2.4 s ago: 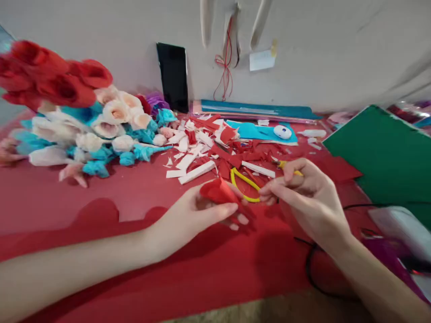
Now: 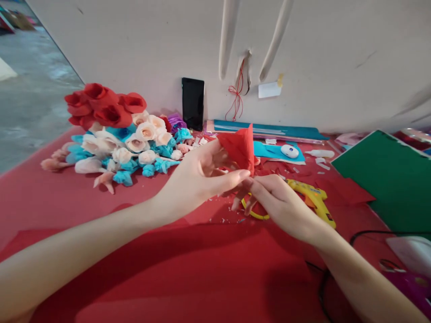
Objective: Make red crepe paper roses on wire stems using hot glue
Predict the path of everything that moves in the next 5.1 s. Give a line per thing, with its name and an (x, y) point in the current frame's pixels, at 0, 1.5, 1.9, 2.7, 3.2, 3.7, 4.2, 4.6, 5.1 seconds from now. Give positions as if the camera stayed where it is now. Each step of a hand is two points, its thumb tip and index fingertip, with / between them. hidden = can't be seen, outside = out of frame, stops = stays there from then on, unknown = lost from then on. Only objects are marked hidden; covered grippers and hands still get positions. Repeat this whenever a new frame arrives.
red crepe paper rosebud on wire stem: (241, 149) (237, 166) (237, 174) (253, 140) (242, 144) (248, 145) (279, 126) (283, 125) (284, 124)
left hand: (250, 169)/(256, 152) (241, 186)/(259, 182) (248, 180)/(256, 191) (243, 177)/(255, 187) (238, 165)/(248, 170) (235, 162)/(247, 166) (236, 156)/(238, 158) (248, 178)/(245, 167) (225, 155)/(229, 171)
right hand: (242, 178)/(223, 191) (249, 195)/(254, 211) (243, 196)/(246, 214) (247, 172)/(246, 197) (249, 175)/(253, 195) (233, 196)/(234, 186) (265, 156)/(246, 164) (267, 155)/(250, 163) (275, 151)/(253, 158)

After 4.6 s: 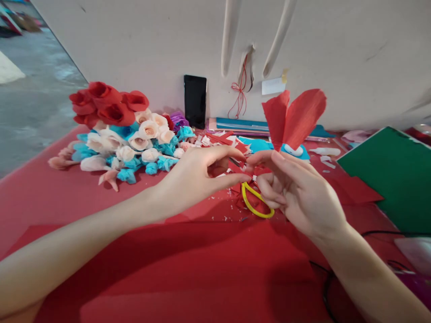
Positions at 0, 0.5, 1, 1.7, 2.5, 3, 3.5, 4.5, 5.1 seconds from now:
red crepe paper rosebud on wire stem: (288, 121) (289, 120) (281, 126) (269, 136) (259, 141) (270, 134) (269, 135) (251, 143) (236, 149)
left hand: (250, 176)/(248, 165) (228, 153)/(232, 169) (244, 162)/(239, 179) (238, 170)/(252, 163) (228, 152)/(229, 158) (223, 169)/(215, 169) (216, 160)/(223, 149) (237, 161)/(248, 159) (244, 176)/(240, 175)
right hand: (271, 152)/(254, 160) (279, 148)/(256, 155) (269, 154)/(248, 154) (260, 162)/(246, 158) (257, 166)/(236, 165) (266, 155)/(243, 160) (265, 154)/(243, 161) (251, 173)/(226, 192) (243, 179)/(234, 194)

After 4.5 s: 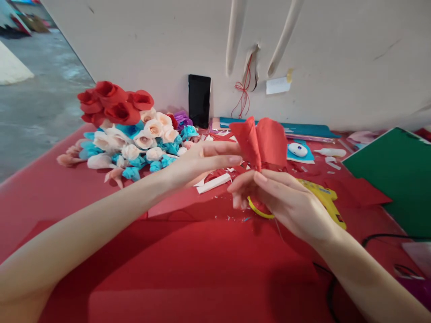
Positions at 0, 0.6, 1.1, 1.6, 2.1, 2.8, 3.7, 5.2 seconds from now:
red crepe paper rosebud on wire stem: (257, 143) (242, 148) (239, 152) (240, 156) (226, 159) (236, 156) (269, 142) (255, 230)
left hand: (242, 160)/(253, 159) (249, 176)/(245, 175) (252, 178)/(250, 175) (259, 186)/(248, 184) unknown
right hand: (256, 173)/(231, 191) (248, 178)/(239, 193) (253, 176)/(247, 200) (249, 186)/(242, 200) (242, 188)/(242, 199) (245, 172)/(241, 192) (272, 155)/(273, 165) (281, 241)/(270, 243)

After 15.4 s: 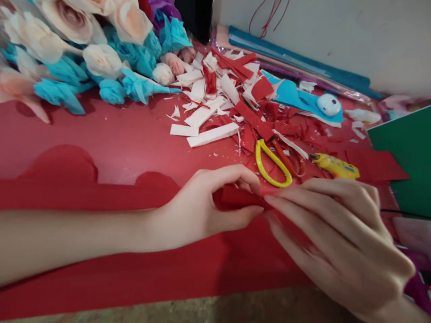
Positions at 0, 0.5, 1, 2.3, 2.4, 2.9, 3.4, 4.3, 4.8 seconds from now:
red crepe paper rosebud on wire stem: (242, 197) (243, 197) (243, 197) (256, 200) (253, 199) (184, 146) (146, 111) stops
left hand: (259, 207)/(261, 195) (260, 208)/(260, 193) (259, 207)/(260, 190) (259, 206)/(252, 195) (258, 207)/(252, 196) (183, 157)/(195, 157) (344, 173)/(332, 138) (272, 140)/(279, 144) (301, 170)/(304, 176)
right hand: (274, 207)/(271, 199) (276, 213)/(273, 204) (282, 223)/(287, 228) (298, 202)/(310, 200) (318, 185)/(328, 176) (349, 153)/(327, 148) (364, 181)/(343, 161) (415, 143)/(372, 159) (380, 141)/outside

